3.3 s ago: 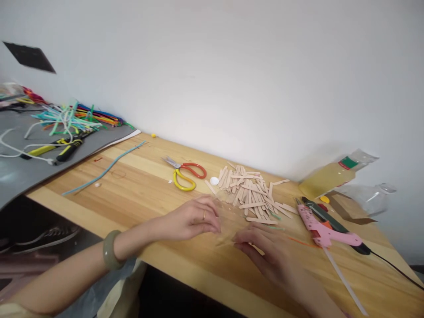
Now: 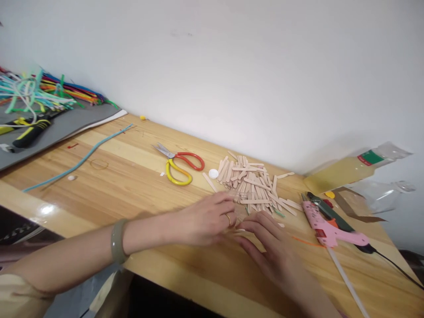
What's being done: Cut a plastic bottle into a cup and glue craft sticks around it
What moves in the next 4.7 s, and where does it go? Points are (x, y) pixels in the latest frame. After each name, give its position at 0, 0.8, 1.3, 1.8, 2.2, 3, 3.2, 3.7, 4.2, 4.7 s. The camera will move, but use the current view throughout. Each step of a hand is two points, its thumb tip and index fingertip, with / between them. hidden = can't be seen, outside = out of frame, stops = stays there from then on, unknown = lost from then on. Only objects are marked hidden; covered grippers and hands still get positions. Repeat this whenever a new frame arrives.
clear plastic bottle cup: (238, 216) (240, 215) (218, 198) (210, 175) (213, 169) (217, 147) (216, 147) (252, 148) (281, 194) (291, 197)
wooden craft stick: (235, 231) (235, 228) (203, 207) (195, 185) (197, 177) (201, 162) (200, 162) (231, 164) (266, 203) (278, 206)
wooden craft stick: (273, 227) (273, 227) (273, 227) (215, 223) (199, 218) (199, 218) (199, 218) (199, 218) (199, 218) hidden
pile of wooden craft sticks: (252, 185) (252, 185) (247, 185) (216, 181) (216, 182) (216, 182) (218, 183) (233, 167) stops
thin green strip: (278, 214) (278, 214) (278, 214) (278, 214) (278, 214) (235, 258) (216, 231) (215, 202) hidden hidden
left hand: (232, 238)/(230, 226) (231, 230)/(226, 229) (209, 214)/(206, 214) (200, 193)/(196, 188) (201, 184)/(197, 180) (207, 173)/(204, 168) (205, 172)/(203, 167) (240, 171)/(233, 167) (263, 200)/(278, 189) (281, 252)/(285, 253)
right hand: (238, 235)/(237, 232) (251, 234)/(251, 220) (255, 176)/(263, 168) (219, 172)/(232, 162) (263, 168)/(271, 162) (221, 250)/(237, 211) (217, 206)/(236, 187) (215, 253)/(218, 224) (255, 275)/(231, 247) (247, 268)/(248, 249)

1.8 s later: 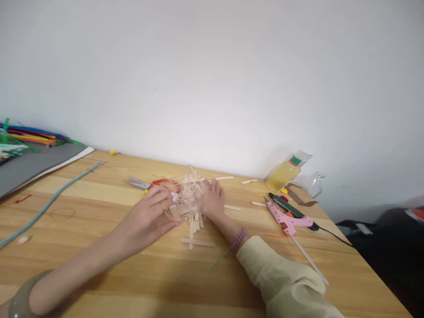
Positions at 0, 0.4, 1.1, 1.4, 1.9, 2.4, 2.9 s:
clear plastic bottle cup: (185, 199) (188, 193) (188, 176) (187, 176) (215, 170) (244, 201) (247, 203)
wooden craft stick: (174, 211) (175, 204) (177, 190) (175, 191) (202, 186) (235, 211) (240, 212)
wooden craft stick: (197, 242) (183, 242) (183, 242) (183, 242) (183, 242) (183, 242) hidden
pile of wooden craft sticks: (194, 201) (194, 203) (194, 203) (195, 203) (202, 189) stops
thin green strip: (222, 258) (222, 258) (222, 269) (201, 249) (195, 221) hidden hidden
left hand: (179, 217)/(175, 214) (179, 209)/(175, 206) (183, 198)/(180, 194) (181, 198)/(178, 194) (210, 190)/(204, 188) (233, 209)/(242, 197) (246, 248)/(250, 248)
right hand: (196, 192)/(207, 180) (232, 180)/(237, 174) (207, 266)/(216, 225) (199, 225)/(213, 202) (201, 270)/(200, 242) (236, 276)/(214, 260) (233, 276)/(232, 258)

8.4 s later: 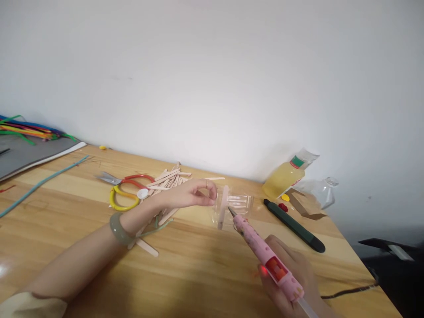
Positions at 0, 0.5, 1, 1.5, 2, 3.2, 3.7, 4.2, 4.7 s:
clear plastic bottle cup: (235, 207) (230, 195) (221, 181) (205, 169) (200, 180) (205, 206) (202, 205) (202, 205) (206, 206)
wooden craft stick: (223, 207) (220, 195) (213, 183) (198, 171) (195, 183) (194, 215) stops
wooden craft stick: (147, 247) (147, 247) (147, 247) (147, 247) (132, 236) (207, 229) (209, 221) (210, 218) (202, 214)
pink hot glue gun: hidden hidden (273, 239) (257, 222) stops
thin green strip: (159, 223) (159, 223) (159, 223) (159, 223) (159, 223) (185, 238) (170, 247) (108, 215) (108, 215)
left hand: (218, 204)/(211, 202) (213, 192)/(207, 192) (207, 184)/(202, 184) (191, 172)/(189, 172) (186, 178)/(187, 177) (195, 212)/(202, 198) (171, 229)/(171, 233) (177, 191)/(191, 191) (186, 204)/(207, 204)

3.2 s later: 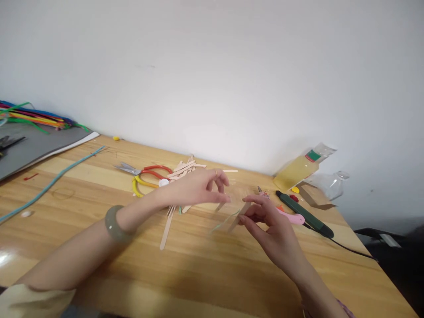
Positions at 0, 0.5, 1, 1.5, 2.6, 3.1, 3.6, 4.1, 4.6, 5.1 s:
wooden craft stick: (239, 216) (242, 210) (240, 207) (229, 203) (224, 203) stops
thin green strip: (222, 224) (205, 232) (140, 203) stops
left hand: (227, 201)/(229, 188) (202, 217)/(201, 220) (202, 182)/(214, 182) (211, 195)/(230, 195) (221, 202)/(217, 206) (221, 204)/(218, 206) (220, 204)/(218, 205) (223, 204)/(220, 203) (220, 202)/(216, 205) (221, 201)/(217, 207)
right hand: (242, 216)/(240, 202) (253, 207)/(256, 203) (249, 202)/(238, 197) (238, 200)/(235, 204) (233, 200)/(229, 200) (235, 202)/(227, 199) (235, 202)/(228, 200) (233, 200)/(230, 197) (228, 207)/(231, 205) (226, 204)/(231, 207)

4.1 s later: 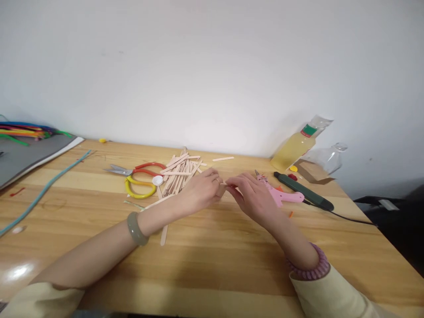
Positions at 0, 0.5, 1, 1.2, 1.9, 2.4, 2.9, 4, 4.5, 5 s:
pink hot glue gun: (278, 194) (278, 194) (278, 194) (278, 194) (278, 194) (278, 194) (278, 194) (289, 195) (284, 221) (291, 222)
left hand: (220, 193)/(217, 193) (216, 191)/(213, 195) (218, 190)/(214, 197) (216, 190)/(214, 196) (223, 195)/(214, 195) (222, 195)/(215, 196) (205, 174)/(204, 171) (181, 182)/(196, 179) (217, 188)/(217, 191) (220, 192)/(221, 196)
right hand: (228, 187)/(225, 184) (226, 195)/(229, 193) (224, 192)/(228, 194) (224, 192)/(229, 195) (224, 193)/(228, 196) (223, 192)/(228, 195) (236, 192)/(241, 179) (292, 204)/(290, 193) (279, 227)/(267, 216) (281, 219)/(269, 205)

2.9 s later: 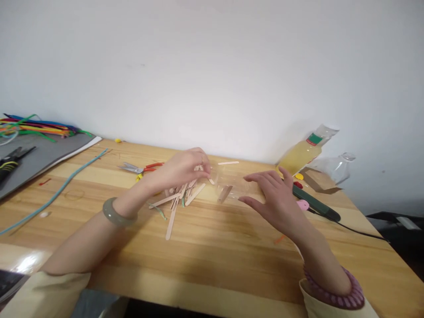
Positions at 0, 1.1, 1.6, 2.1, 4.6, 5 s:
clear plastic bottle cup: (231, 185) (231, 185) (235, 187) (235, 187) (246, 187) (247, 180)
wooden craft stick: (223, 193) (223, 193) (224, 194) (226, 194) (237, 187) (235, 180)
wooden craft stick: (227, 193) (227, 193) (228, 195) (230, 196) (241, 187) (240, 180)
pink hot glue gun: (301, 205) (294, 203) (287, 227) (293, 226) hidden (273, 225)
left hand: (211, 176)/(211, 173) (188, 182)/(202, 180) (222, 189)/(222, 193) (224, 193)/(225, 198) (234, 184)/(234, 186) (232, 178)/(233, 178)
right hand: (240, 194)/(245, 182) (296, 211)/(294, 200) (281, 231)/(269, 220) (283, 224)/(271, 209) unknown

